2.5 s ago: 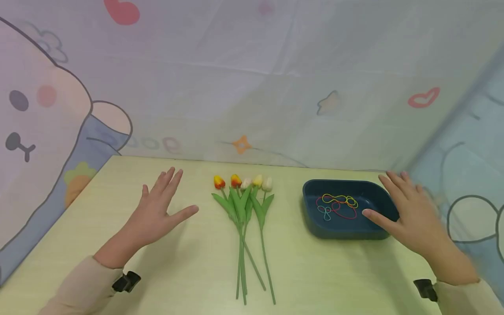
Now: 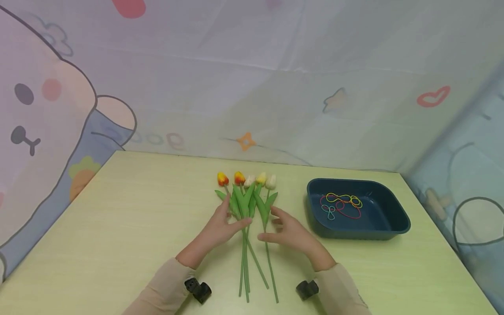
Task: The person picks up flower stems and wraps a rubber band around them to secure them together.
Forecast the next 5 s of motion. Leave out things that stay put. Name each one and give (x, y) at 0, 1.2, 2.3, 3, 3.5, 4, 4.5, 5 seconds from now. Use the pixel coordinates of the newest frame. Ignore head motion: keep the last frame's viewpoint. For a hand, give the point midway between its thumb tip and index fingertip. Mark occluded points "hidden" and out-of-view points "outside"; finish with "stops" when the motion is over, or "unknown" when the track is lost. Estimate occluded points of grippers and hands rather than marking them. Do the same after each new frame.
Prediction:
bunch of artificial tulips: (250, 225) (251, 227) (250, 230) (248, 223) (239, 205) (228, 194) stops
left hand: (239, 201) (250, 218) (252, 230) (253, 225) (246, 207) (239, 198) (240, 200) (240, 202)
right hand: (262, 215) (254, 224) (251, 225) (248, 219) (254, 204) (243, 220) (241, 225) (240, 225)

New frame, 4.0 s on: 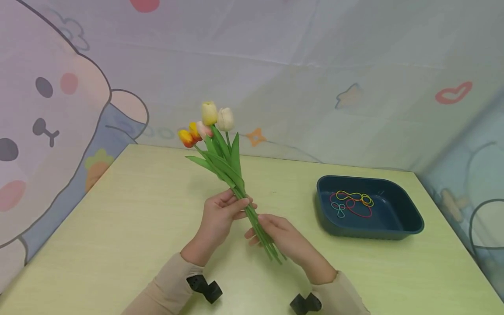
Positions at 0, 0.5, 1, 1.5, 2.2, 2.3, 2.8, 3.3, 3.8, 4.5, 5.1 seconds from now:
left hand: (248, 194) (250, 196) (249, 198) (248, 199) (253, 203) (253, 202) (251, 201) stops
right hand: (252, 216) (250, 221) (249, 220) (252, 226) (264, 226) (276, 217) (325, 195) (335, 201) (336, 211) (335, 212) (340, 199)

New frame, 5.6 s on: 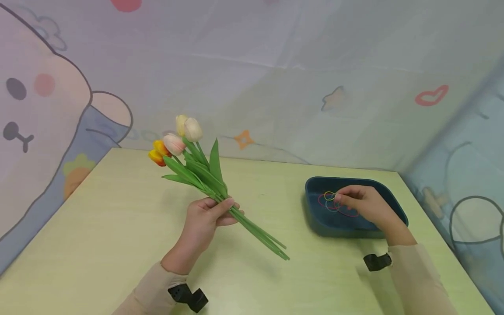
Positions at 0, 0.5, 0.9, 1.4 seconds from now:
light teal rubber band: (332, 203) (325, 209) (309, 223) (297, 239)
right hand: (328, 194) (320, 197) (307, 211) (295, 224)

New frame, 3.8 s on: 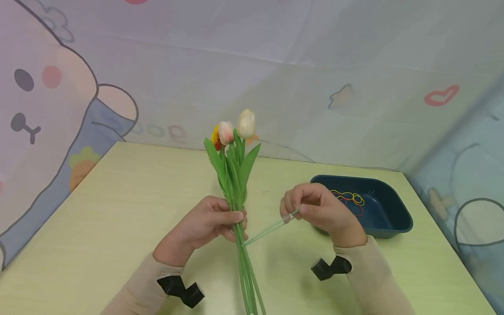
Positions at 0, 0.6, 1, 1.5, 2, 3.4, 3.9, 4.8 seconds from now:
bunch of artificial tulips: (236, 203) (216, 192) (200, 180) (209, 178) (204, 180) (187, 174) (212, 180) (203, 174)
light teal rubber band: (266, 231) (241, 228) (230, 210) (241, 209) (224, 216) (221, 201) (236, 212) (226, 208)
left hand: (244, 216) (222, 199) (211, 175) (224, 188) (214, 186) (210, 174) (227, 191) (217, 183)
right hand: (294, 208) (259, 226) (224, 245) (256, 210) (234, 227) (215, 236) (254, 201) (236, 233)

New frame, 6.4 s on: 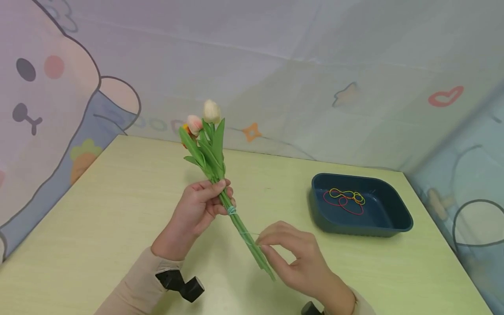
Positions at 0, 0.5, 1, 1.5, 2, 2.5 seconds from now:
bunch of artificial tulips: (220, 186) (239, 199) (244, 194) (244, 193) (236, 195) (229, 203)
light teal rubber band: (237, 220) (249, 232) (254, 230) (249, 230) (239, 229) (228, 232)
left hand: (228, 183) (248, 199) (253, 199) (252, 201) (244, 201) (236, 207)
right hand: (257, 241) (253, 234) (261, 238) (257, 245) (277, 239) (313, 215)

